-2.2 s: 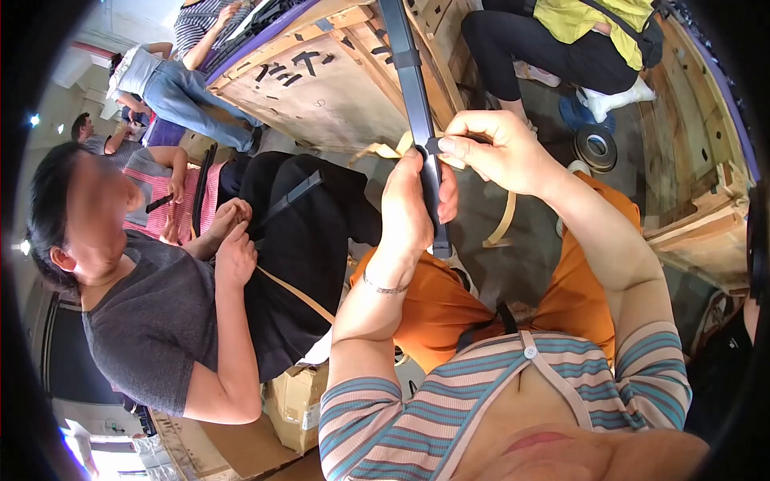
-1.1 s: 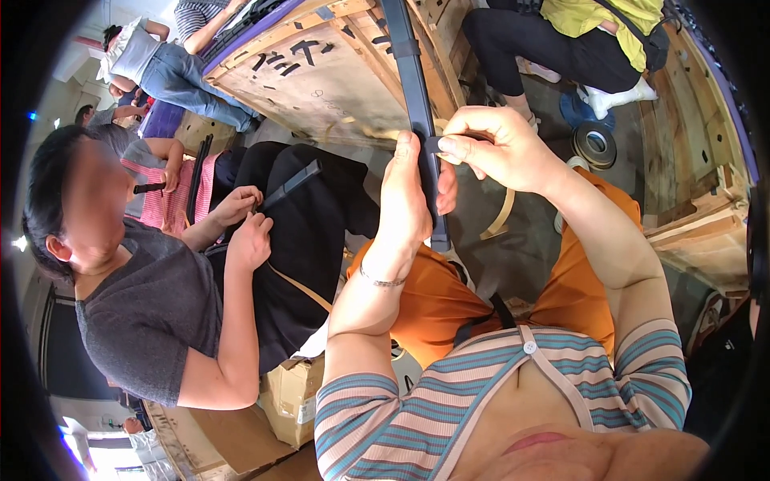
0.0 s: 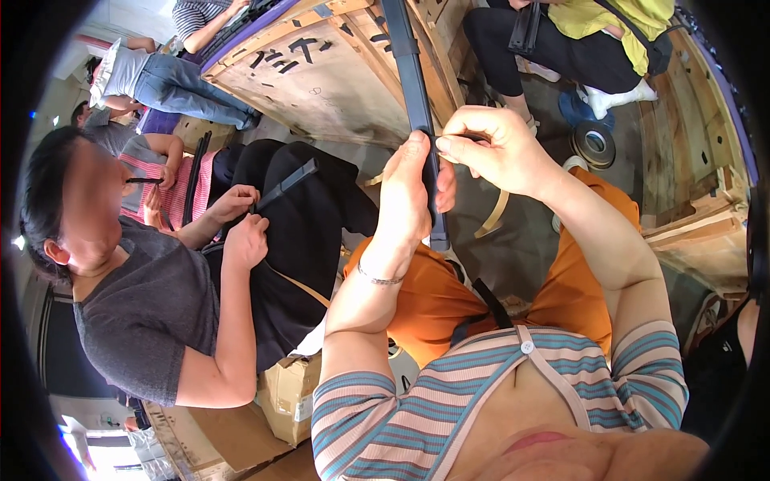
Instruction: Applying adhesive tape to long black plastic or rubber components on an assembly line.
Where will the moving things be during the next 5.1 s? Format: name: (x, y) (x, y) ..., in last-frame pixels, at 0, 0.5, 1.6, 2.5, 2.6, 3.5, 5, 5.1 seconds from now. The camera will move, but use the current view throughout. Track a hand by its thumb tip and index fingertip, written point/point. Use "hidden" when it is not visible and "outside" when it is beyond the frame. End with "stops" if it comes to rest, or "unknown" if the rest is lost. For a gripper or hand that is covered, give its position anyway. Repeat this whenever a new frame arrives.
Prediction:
long black plastic strip: (416, 102) (415, 103) (444, 87) (416, 90) (417, 88) (445, 82) (416, 87) (409, 87)
black adhesive tape with tan backing: (463, 142) (462, 137) (469, 140) (451, 133) (451, 133) (473, 141) (469, 131) (470, 131)
left hand: (408, 129)/(440, 166) (404, 128)/(440, 151) (440, 136)/(447, 148) (396, 129)/(427, 175) (399, 131)/(429, 177) (438, 154)/(423, 151) (408, 136)/(434, 155) (406, 134)/(431, 160)
right hand: (444, 144)/(451, 154) (440, 140)/(447, 151) (442, 109)/(443, 122) (450, 136)/(469, 128) (453, 132)/(469, 129) (445, 143)/(466, 152) (476, 134)/(490, 144) (478, 131)/(492, 143)

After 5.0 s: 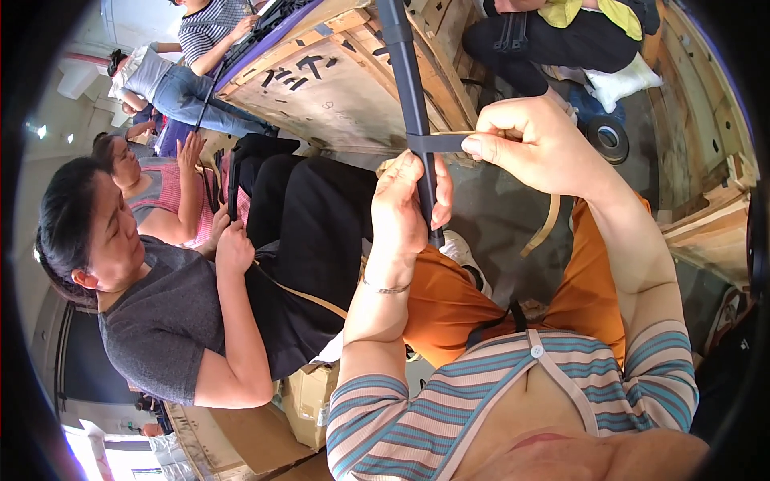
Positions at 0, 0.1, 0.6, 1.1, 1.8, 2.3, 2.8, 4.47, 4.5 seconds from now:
long black plastic strip: (413, 102) (406, 103) (388, 120) (389, 125) (439, 114) (416, 109) (408, 109) (341, 59) (340, 59)
black adhesive tape with tan backing: (467, 142) (468, 141) (462, 149) (462, 159) (472, 152) (474, 155) (461, 148) (499, 143) (500, 145)
left hand: (409, 151)/(435, 167) (406, 148)/(432, 172) (367, 156)/(394, 201) (372, 182)/(396, 235) (420, 166)/(451, 182) (423, 159)/(440, 170) (420, 153)/(440, 166) (365, 115)/(394, 113) (359, 112)/(393, 108)
right hand: (473, 144)/(489, 153) (474, 141)/(491, 152) (467, 151)/(485, 157) (461, 168)/(478, 171) (457, 166)/(458, 159) (462, 160)/(470, 155) (444, 152)/(452, 152) (494, 141)/(504, 150) (493, 143)/(504, 152)

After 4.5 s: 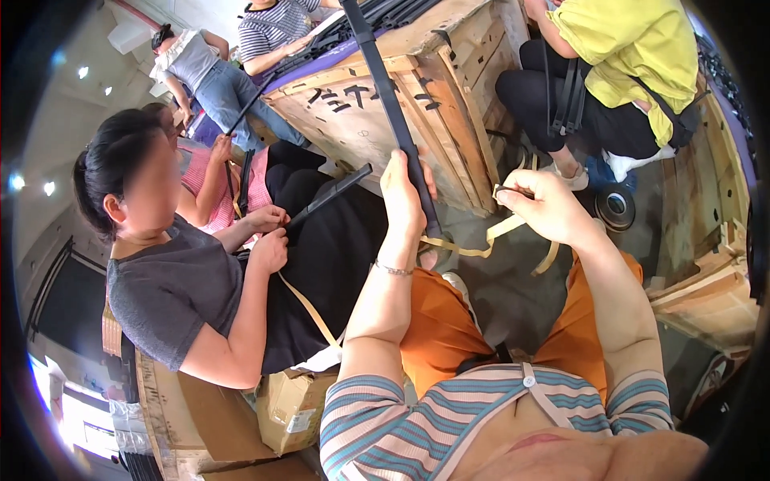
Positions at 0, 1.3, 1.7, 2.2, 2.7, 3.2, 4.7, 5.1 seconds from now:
long black plastic strip: (387, 99) (368, 5) hidden hidden hidden hidden hidden hidden
long black plastic strip: hidden hidden hidden (382, 48) (389, 64) (450, 112) (506, 144) (520, 134)
black adhesive tape with tan backing: (508, 198) (526, 198) (520, 209) (504, 201) (508, 159) (514, 160) (552, 119) (556, 118)
left hand: (395, 148)/(424, 150) (354, 12)/(349, 14) (369, 19)/(366, 21) (349, 107)/(343, 99) (402, 88)/(408, 91) (448, 141)/(467, 159) (487, 186)/(498, 202) (497, 193)/(502, 206)
right hand: (502, 196)/(510, 205) (520, 204)/(523, 203) (519, 216)/(519, 212) (506, 207)/(510, 209) (511, 158)/(504, 172) (520, 156)/(523, 171) (539, 107)/(537, 111) (543, 108)/(545, 110)

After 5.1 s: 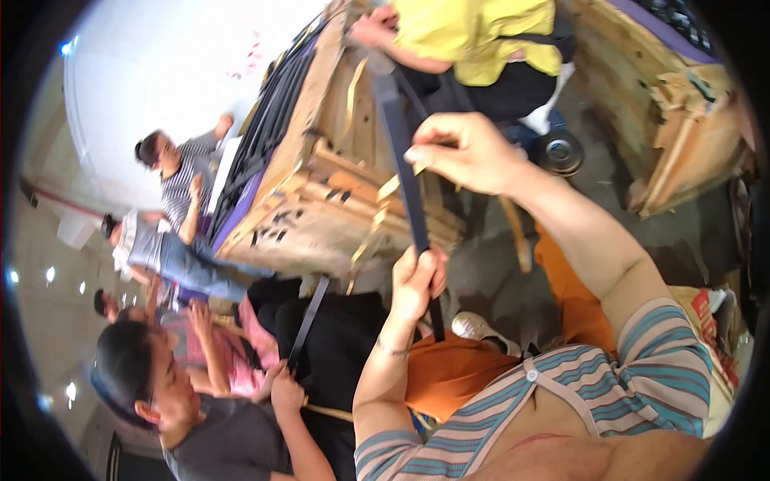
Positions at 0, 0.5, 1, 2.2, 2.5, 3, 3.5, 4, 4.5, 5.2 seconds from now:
long black plastic strip: (410, 192) (425, 214) (386, 179) (359, 245) (361, 246) (346, 244) (345, 252) (336, 260) (356, 255) (369, 243)
black adhesive tape with tan backing: (427, 156) (428, 158) (410, 147) (398, 193) (393, 195) (392, 200) (387, 210) (393, 205) stops
left hand: (428, 253)/(442, 258) (441, 234)/(449, 247) (403, 212)/(397, 212) (350, 267)/(375, 261) (350, 265)/(378, 262) (335, 265)/(359, 261) (346, 284)/(360, 266) (327, 286)/(363, 278) (336, 277)/(380, 276) (354, 254)/(390, 261)
right hand: (410, 158)/(415, 157) (407, 153)/(413, 148) (390, 144)/(395, 144) (395, 195)/(417, 197) (391, 199)/(416, 201) (392, 202)/(415, 205) (384, 212)/(410, 214) (391, 209)/(423, 204) (391, 205)/(421, 201) (381, 206)/(403, 215)

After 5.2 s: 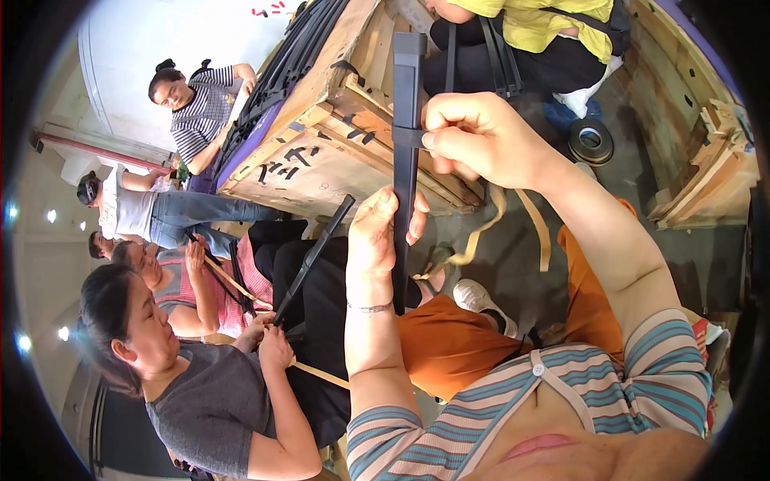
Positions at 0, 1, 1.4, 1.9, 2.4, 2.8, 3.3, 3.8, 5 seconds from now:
long black plastic strip: (404, 180) (461, 171) (454, 187) (474, 176) (480, 183) (488, 179) (454, 200) (396, 217) (434, 204)
black adhesive tape with tan backing: (448, 142) (511, 158) (499, 163) (499, 139) (504, 115) (513, 132) (486, 169) (428, 203) (440, 149)
left hand: (383, 190)/(421, 206) (444, 170)/(481, 189) (438, 184)/(472, 197) (456, 186)/(491, 224) (480, 211)/(489, 233) (471, 179)/(496, 220) (483, 221)/(492, 222) (425, 214)/(423, 188) (458, 206)/(449, 192)
right hand: (428, 140)/(451, 155) (466, 102)/(465, 118) (454, 123)/(459, 133) (456, 107)/(449, 120) (479, 109)/(453, 114) (480, 105)/(446, 112) (444, 158)/(433, 162) (430, 201)/(428, 203) (417, 166)/(429, 164)

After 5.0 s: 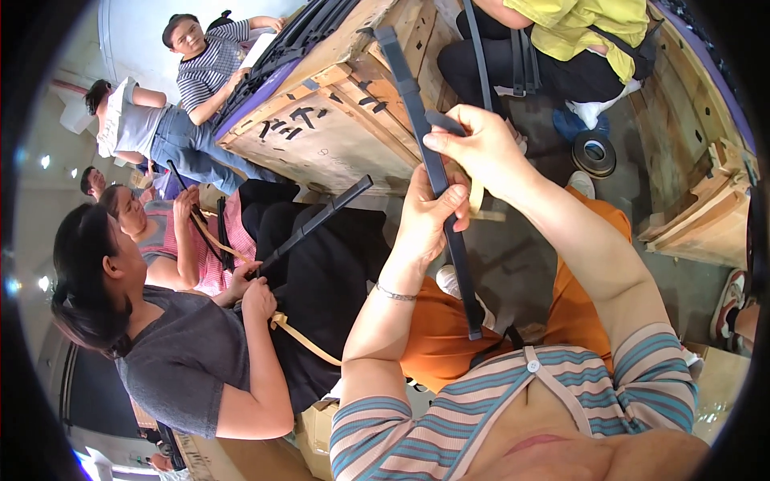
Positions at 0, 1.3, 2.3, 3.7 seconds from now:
long black plastic strip: (438, 178) (425, 164) (421, 156) (380, 164)
black adhesive tape with tan backing: (452, 126) (458, 140) (459, 139) (441, 145)
right hand: (428, 138)/(439, 139) (434, 145)/(444, 150) (428, 144)/(447, 149) (446, 145)/(450, 153)

